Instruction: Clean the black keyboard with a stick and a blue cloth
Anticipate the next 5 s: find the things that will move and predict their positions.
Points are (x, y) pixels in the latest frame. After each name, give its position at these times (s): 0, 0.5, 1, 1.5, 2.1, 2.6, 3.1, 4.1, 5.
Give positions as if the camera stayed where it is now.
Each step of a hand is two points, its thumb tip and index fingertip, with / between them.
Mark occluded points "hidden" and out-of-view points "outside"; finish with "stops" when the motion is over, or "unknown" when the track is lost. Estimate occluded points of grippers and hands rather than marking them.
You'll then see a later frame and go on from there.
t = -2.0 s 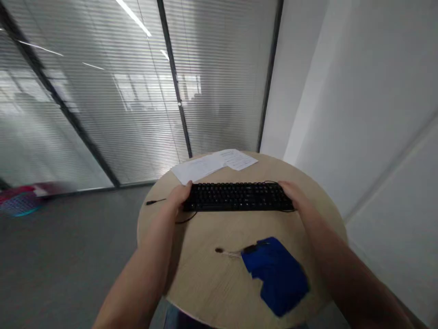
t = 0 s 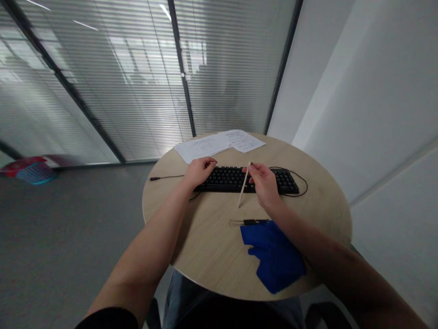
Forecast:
wooden toothbrush (cleaning stick): (244, 186) (274, 169) (247, 175) (232, 167) (222, 175) (214, 181) (232, 179) (240, 176) (281, 177)
left hand: (214, 163)/(216, 163) (216, 168)/(215, 170) (200, 167)/(203, 171) (196, 168)/(195, 176) (200, 163)/(198, 171) (196, 171)/(196, 176) (197, 171)/(196, 176) (198, 170)/(202, 173) (199, 166)/(201, 171)
right hand: (249, 165)/(248, 168) (268, 155)/(267, 153) (244, 171)/(234, 172) (233, 161)/(224, 160) (224, 165)/(220, 169) (218, 172)/(211, 174) (234, 168)/(232, 175) (242, 164)/(238, 169) (283, 167)/(278, 171)

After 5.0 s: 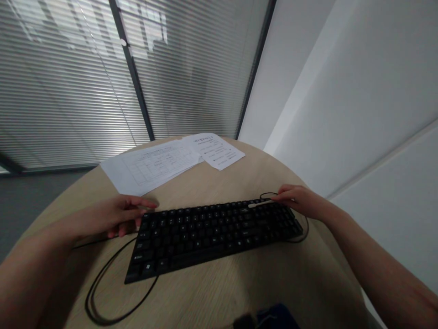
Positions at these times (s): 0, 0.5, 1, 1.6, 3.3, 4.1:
wooden toothbrush (cleaning stick): (267, 202) (291, 197) (302, 185) (265, 200) (271, 251) (264, 245)
right hand: (277, 201)/(270, 203) (300, 196)/(293, 198) (315, 187)/(305, 186) (280, 211)/(269, 203) (293, 289)/(273, 258) (283, 295)/(264, 254)

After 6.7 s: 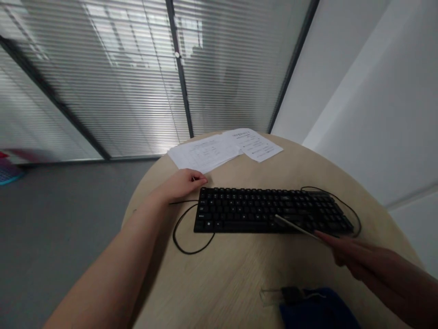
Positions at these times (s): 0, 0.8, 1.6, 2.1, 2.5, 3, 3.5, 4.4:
wooden toothbrush (cleaning stick): hidden (217, 198) (247, 200) (261, 199) (275, 199) (294, 198) (311, 197) (349, 196)
left hand: (207, 182)/(205, 188) (209, 192)/(212, 194) (209, 191)/(211, 194) (209, 190)/(211, 193) (209, 189)/(212, 191) stops

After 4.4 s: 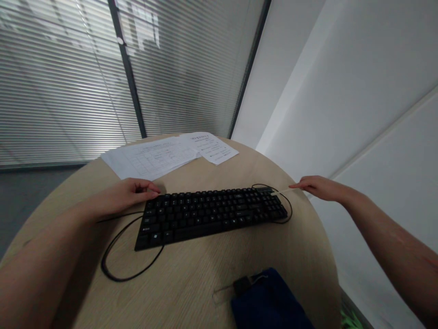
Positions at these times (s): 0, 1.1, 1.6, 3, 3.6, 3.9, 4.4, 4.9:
wooden toothbrush (cleaning stick): (285, 191) (164, 217) (183, 188) (129, 211) (135, 220) (132, 234) (121, 274) (95, 292)
left hand: (159, 196)/(162, 201) (159, 199)/(159, 206) (149, 184)/(151, 191) (126, 216)/(133, 221) (135, 221)/(136, 232) (131, 238)/(131, 253) (119, 283)/(119, 305) (101, 302)/(104, 318)
right hand: (299, 187)/(289, 189) (195, 214)/(174, 213) (204, 197)/(191, 193) (204, 201)/(195, 192) (204, 202)/(194, 196) (204, 202)/(194, 196) stops

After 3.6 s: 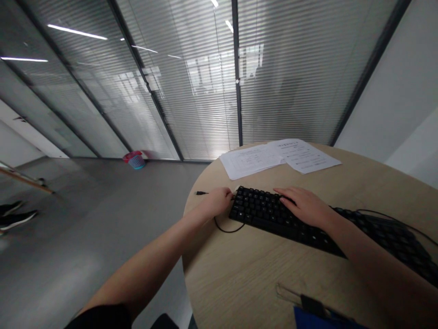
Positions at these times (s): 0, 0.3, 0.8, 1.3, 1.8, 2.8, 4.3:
wooden toothbrush (cleaning stick): (232, 194) (230, 201) (224, 219) (215, 219) (253, 194) (250, 234) (260, 231)
left hand: (232, 194)/(232, 201) (229, 203)/(228, 212) (223, 223)/(221, 235) (217, 224)/(217, 234) (252, 186)/(249, 193) (240, 172)/(242, 175) (254, 190)/(259, 192)
right hand: (282, 199)/(273, 191) (282, 199)/(273, 192) (282, 199)/(274, 194) (283, 199)/(276, 193) (264, 201)/(263, 198) (277, 249)/(251, 236) (288, 259)/(260, 237)

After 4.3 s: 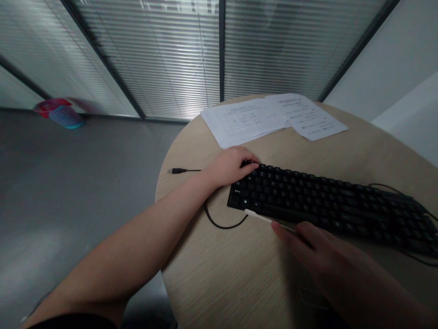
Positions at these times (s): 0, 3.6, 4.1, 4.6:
wooden toothbrush (cleaning stick): (268, 220) outside outside (376, 264)
right hand: (307, 253)/(271, 230) outside outside outside/(413, 283)

